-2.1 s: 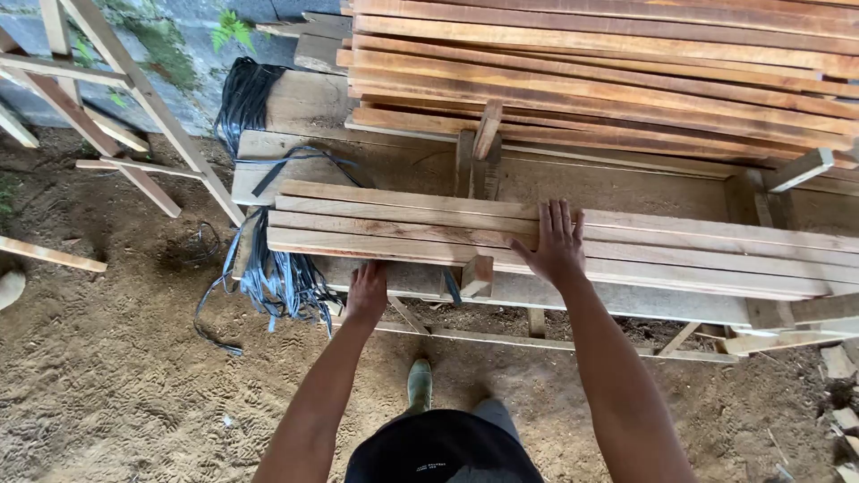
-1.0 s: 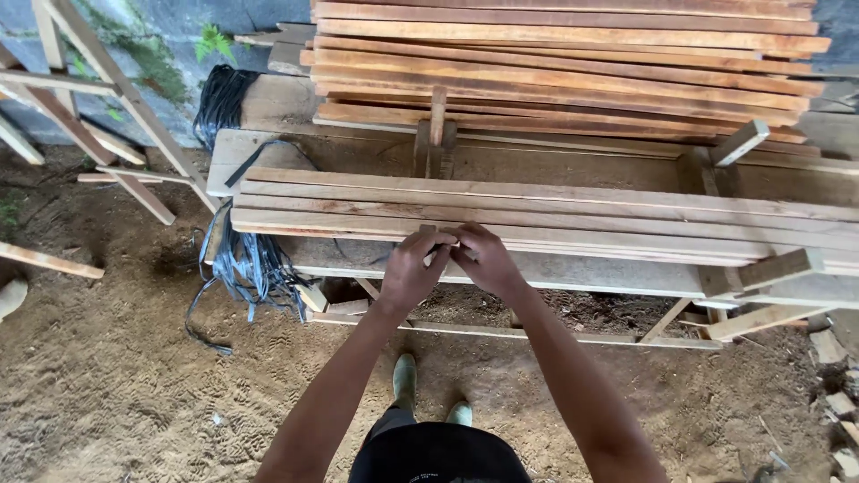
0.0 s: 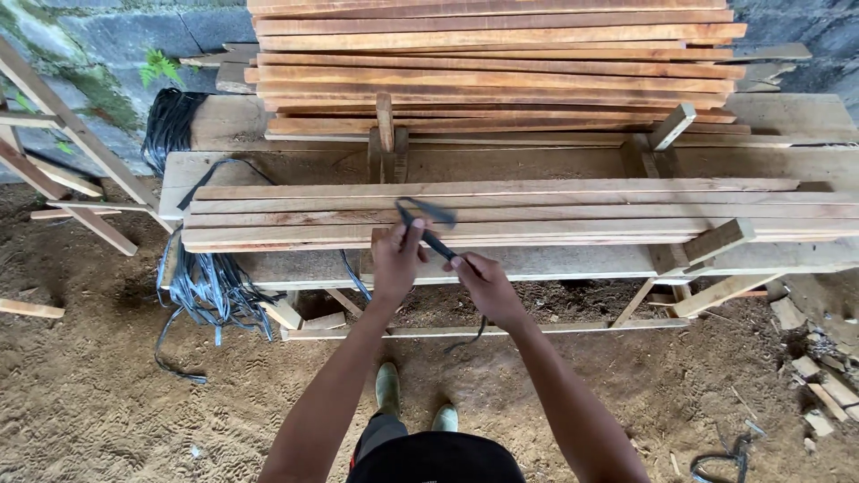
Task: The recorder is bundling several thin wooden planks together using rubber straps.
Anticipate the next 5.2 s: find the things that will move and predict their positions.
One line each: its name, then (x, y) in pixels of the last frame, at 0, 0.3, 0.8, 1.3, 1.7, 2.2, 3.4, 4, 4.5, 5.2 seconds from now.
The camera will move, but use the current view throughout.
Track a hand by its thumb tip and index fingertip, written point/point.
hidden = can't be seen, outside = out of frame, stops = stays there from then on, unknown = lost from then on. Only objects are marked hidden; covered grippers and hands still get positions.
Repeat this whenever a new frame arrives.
black rubber strap: (438, 246) (440, 247) (461, 229) (459, 180) (460, 159) (453, 134) (491, 143) (516, 183) (543, 186) (529, 168)
left hand: (423, 218)/(435, 223) (352, 210)/(369, 210) (333, 205)/(349, 207) (410, 159)/(423, 164) (416, 137)/(431, 142) (396, 123)/(413, 128) (458, 157)/(438, 165) (475, 195)/(464, 178) (480, 268)/(490, 252) (449, 264)/(453, 260)
right hand: (459, 260)/(446, 270) (500, 270)/(490, 277) (556, 241)/(549, 241) (482, 182)/(492, 137) (462, 170)/(459, 164) (498, 141)/(494, 140) (486, 144)/(485, 146) (475, 178)/(475, 179) (473, 195)/(472, 195) (473, 177)/(474, 183)

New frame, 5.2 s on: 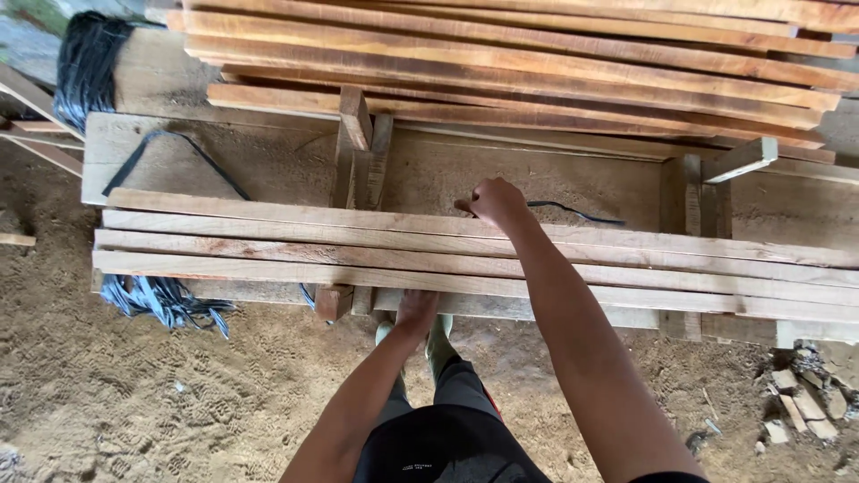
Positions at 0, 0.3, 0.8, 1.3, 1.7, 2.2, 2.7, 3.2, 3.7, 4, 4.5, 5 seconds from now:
black rubber strap: (544, 204) (554, 206) (487, 246) (465, 271) (465, 235) (442, 225) (425, 251) stops
left hand: (432, 302)/(438, 295) (424, 306)/(438, 299) (427, 317)/(445, 306) (415, 320)/(424, 307) (418, 300)/(424, 289) (425, 261)/(426, 250) (426, 219)/(423, 210) (427, 218)/(424, 210) (425, 215)/(420, 207) (437, 216)/(432, 215) (435, 206)/(431, 210) (437, 217)/(432, 224)
right hand: (472, 209)/(473, 212) (486, 190)/(491, 193) (486, 263)/(483, 243) (475, 260)/(461, 250) (468, 252)/(467, 250) (452, 215)/(457, 216) (443, 216)/(441, 207) (446, 213)/(441, 216) (451, 210)/(454, 190) (436, 215)/(432, 203) (436, 213)/(436, 209) (440, 199)/(442, 196)

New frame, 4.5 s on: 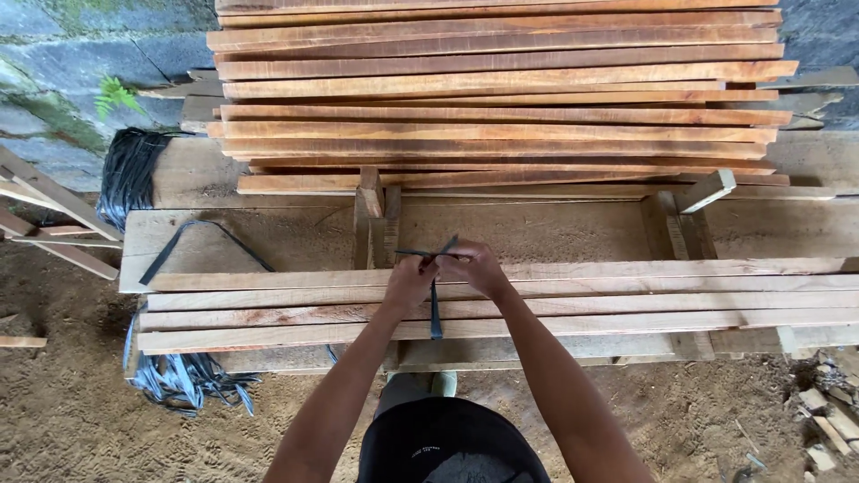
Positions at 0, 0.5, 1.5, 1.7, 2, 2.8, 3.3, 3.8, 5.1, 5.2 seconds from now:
left hand: (438, 257)/(434, 261) (441, 266)/(437, 273) (440, 279)/(435, 277) (441, 276)/(431, 274) (439, 270)/(433, 264) (438, 257)/(435, 258) (426, 259)/(420, 253) (426, 262)/(426, 255) (419, 251)/(417, 250) (419, 252)/(419, 250)

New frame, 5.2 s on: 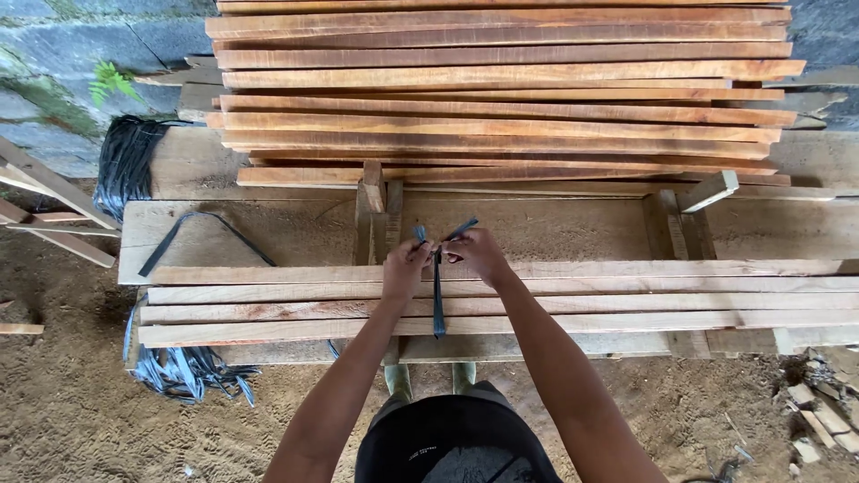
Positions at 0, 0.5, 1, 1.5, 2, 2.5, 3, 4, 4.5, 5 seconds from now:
black rubber strap: (438, 288) (422, 293) (432, 292) (436, 287) (437, 265) (433, 278) (433, 277) (429, 275) (424, 274) (419, 268)
left hand: (428, 246)/(428, 244) (422, 248)/(421, 243) (431, 255)/(427, 254) (422, 251)/(423, 259) (430, 257)/(436, 271) (418, 268)/(429, 278) (414, 259)/(430, 261) (412, 261)/(424, 274) (401, 268)/(417, 281) (400, 264)/(413, 272)
right hand: (443, 244)/(447, 242) (438, 262)/(439, 256) (433, 249)/(442, 250) (448, 242)/(452, 247) (443, 242)/(450, 240) (441, 236)/(450, 235) (441, 231)/(434, 234) (440, 207)/(445, 216) (411, 222)/(414, 237) (405, 221)/(408, 235)

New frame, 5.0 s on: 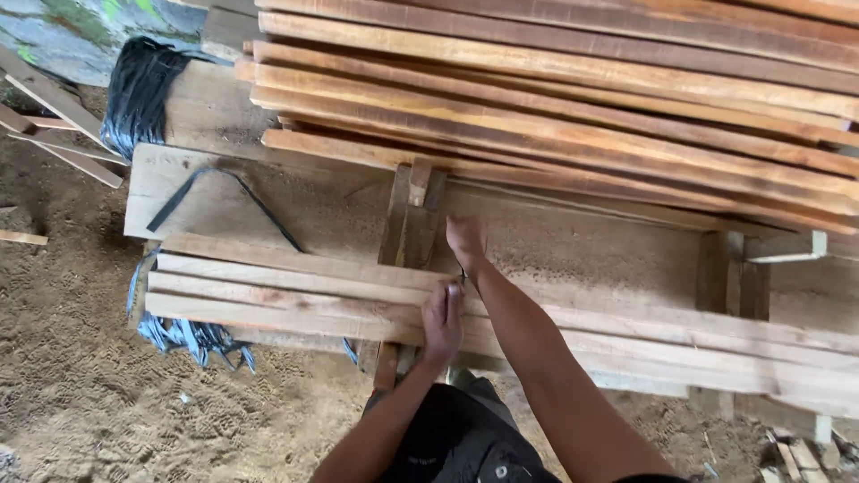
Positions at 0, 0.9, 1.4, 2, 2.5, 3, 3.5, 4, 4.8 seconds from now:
black rubber strap: (462, 282) (474, 310) (468, 299) (464, 288) (465, 296) (466, 299) (464, 295) (464, 300) (466, 287)
right hand: (449, 219)/(450, 235) (505, 231)/(507, 249) (485, 228)/(494, 232) (454, 216)/(457, 235) (466, 223)/(465, 240) (458, 229)/(460, 243) (455, 224)/(457, 241) stops

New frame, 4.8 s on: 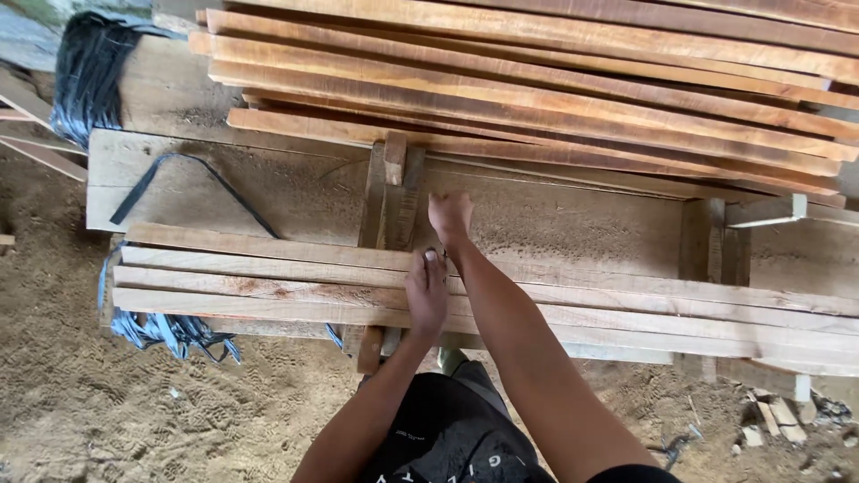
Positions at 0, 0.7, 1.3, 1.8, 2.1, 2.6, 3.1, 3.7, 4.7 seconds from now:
black rubber strap: (446, 264) (441, 277) (440, 260) (434, 250) (437, 257) (434, 263) (437, 249) (434, 283) (435, 284)
left hand: (429, 250)/(443, 266) (422, 249)/(437, 260) (431, 254)/(440, 273) (417, 234)/(431, 239) (417, 249)/(430, 262) (411, 253)/(427, 266) (428, 250)/(436, 265) (421, 211)/(432, 228) (427, 242)/(422, 244)
right hand: (437, 201)/(435, 214) (459, 199)/(452, 213) (425, 204)/(426, 222) (423, 199)/(430, 217) (431, 196)/(428, 215) (425, 200)/(428, 215) (428, 192)/(428, 208) (459, 259)/(462, 274) (441, 275)/(436, 264)

